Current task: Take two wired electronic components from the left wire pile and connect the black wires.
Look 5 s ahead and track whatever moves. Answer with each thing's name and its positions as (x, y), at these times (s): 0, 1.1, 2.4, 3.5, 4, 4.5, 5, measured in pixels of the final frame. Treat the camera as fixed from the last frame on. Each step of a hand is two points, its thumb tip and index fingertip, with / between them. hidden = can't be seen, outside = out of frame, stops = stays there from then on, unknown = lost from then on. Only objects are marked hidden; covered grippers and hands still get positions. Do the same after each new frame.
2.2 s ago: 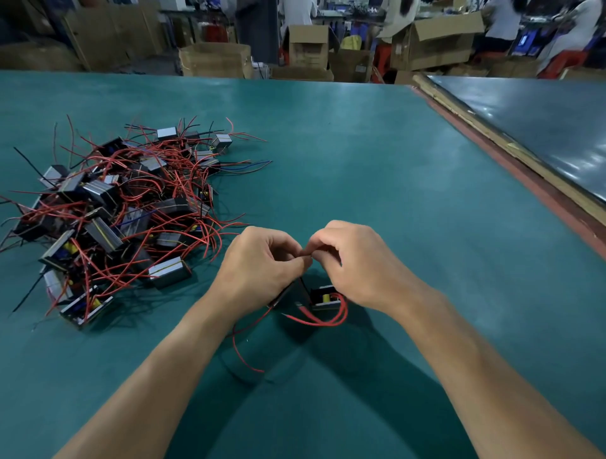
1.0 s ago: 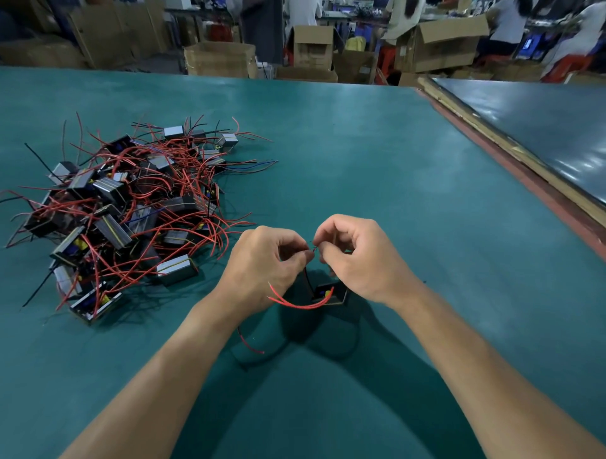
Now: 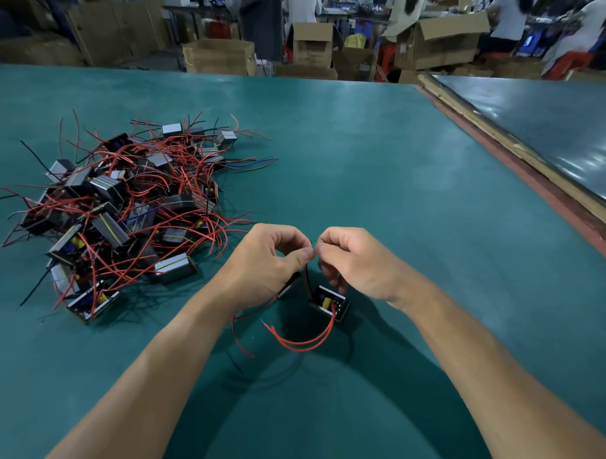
black component with red and black wires: (329, 303) (328, 298) (326, 306) (317, 306) (314, 306) stops
right hand: (314, 247)/(317, 262) (318, 245)/(319, 246) (323, 252)/(313, 249) (320, 253)/(311, 254) (320, 255)/(324, 264) (319, 248)/(320, 255) (319, 250)/(317, 253)

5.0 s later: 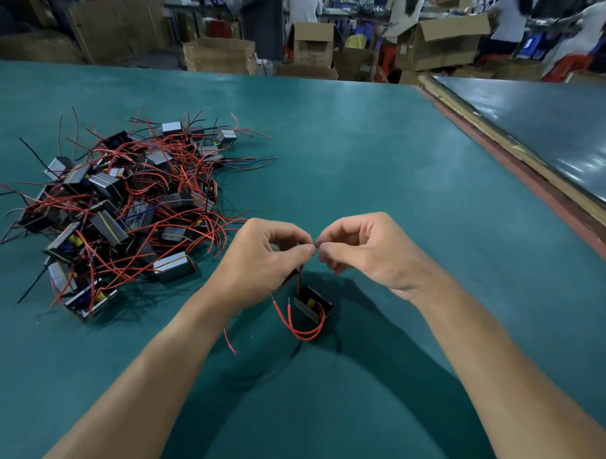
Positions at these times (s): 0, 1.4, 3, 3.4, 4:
black component with red and black wires: (312, 304) (320, 298) (455, 242) stops
black component with red and black wires: (290, 275) hidden (424, 231) stops
dark ribbed component with wires: (173, 267) (173, 267) (173, 267) (276, 242) hidden
left hand: (313, 246)/(316, 256) (311, 262)/(312, 259) unknown
right hand: (319, 249)/(317, 253) (331, 226)/(325, 240) (166, 241)/(161, 238) (157, 274)/(126, 237) (217, 173)/(213, 162)

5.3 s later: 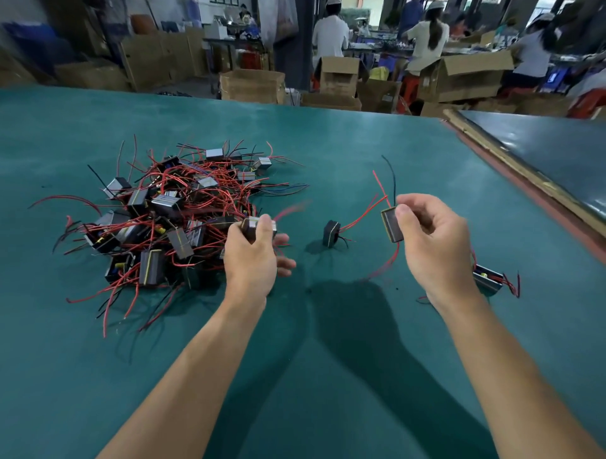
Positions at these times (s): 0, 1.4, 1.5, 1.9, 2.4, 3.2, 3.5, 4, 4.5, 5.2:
dark ribbed component with wires: (258, 227) (331, 307) (327, 304) (316, 309) (318, 289) hidden hidden hidden hidden hidden
dark ribbed component with wires: (393, 224) (409, 232) (402, 238) (383, 245) (383, 252) (373, 291) (376, 296) (401, 306) stops
left hand: (263, 215)/(268, 226) (332, 286)/(315, 293) (325, 285)/(313, 289) (291, 274)/(311, 268) (335, 298)/(327, 296) (337, 315)/(357, 300) (345, 304)/(341, 303) (319, 268)/(324, 271) (299, 276)/(315, 273) (346, 281)/(338, 270)
right hand: (403, 205)/(396, 200) (409, 203)/(402, 204) (394, 212)/(393, 206) (363, 247)/(362, 238) (381, 226)/(370, 233) (409, 259)/(389, 252) (354, 270)/(368, 244) (369, 278)/(358, 275) (365, 254)/(360, 251) (359, 256)/(356, 252)

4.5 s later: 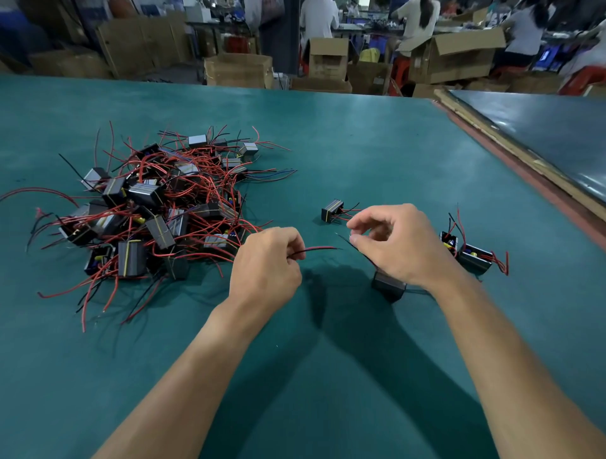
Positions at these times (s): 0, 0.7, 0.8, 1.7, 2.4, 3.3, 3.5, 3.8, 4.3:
dark ribbed component with wires: (388, 285) (387, 287) (388, 287) (388, 299) (381, 294) stops
left hand: (285, 262)/(302, 258) (334, 265)/(325, 254) (327, 265)/(328, 255) (301, 240)/(307, 247) (313, 240)/(332, 233) (321, 259)/(323, 250) (324, 262)/(327, 256) (334, 247)/(337, 249) (334, 243)/(339, 249)
right hand: (352, 237)/(348, 234) (347, 239)/(344, 235) (346, 237)/(343, 239) (342, 239)/(343, 249) (340, 236)/(336, 240) (335, 232)/(332, 239) (332, 232)/(331, 245) (335, 233)/(334, 245) (340, 240)/(335, 242)

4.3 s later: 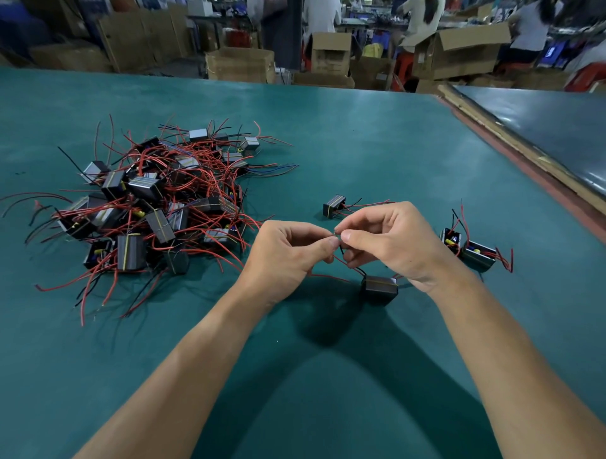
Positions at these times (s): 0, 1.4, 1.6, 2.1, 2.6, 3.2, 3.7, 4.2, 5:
dark ribbed component with wires: (380, 289) (378, 288) (379, 287) (378, 288) (378, 292) (378, 294) (369, 304) stops
left hand: (336, 238)/(340, 244) (342, 243)/(346, 256) (342, 244)/(342, 258) (343, 245)/(340, 260) (339, 246)/(334, 257) (335, 246)/(341, 243) (337, 240)/(341, 246) stops

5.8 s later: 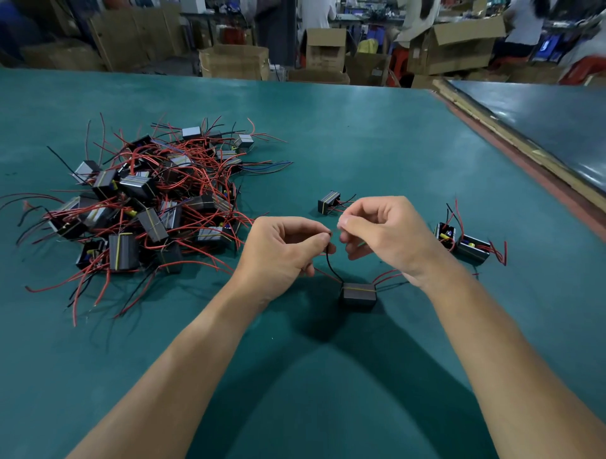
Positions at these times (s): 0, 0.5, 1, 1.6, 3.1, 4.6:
dark ribbed component with wires: (358, 294) (359, 295) (358, 296) (348, 296) (336, 304) (336, 301)
right hand: (339, 222)/(341, 234) (337, 236)/(336, 248) (329, 241)/(336, 249) (331, 224)/(334, 243) (326, 225)/(336, 250) (327, 226)/(329, 238)

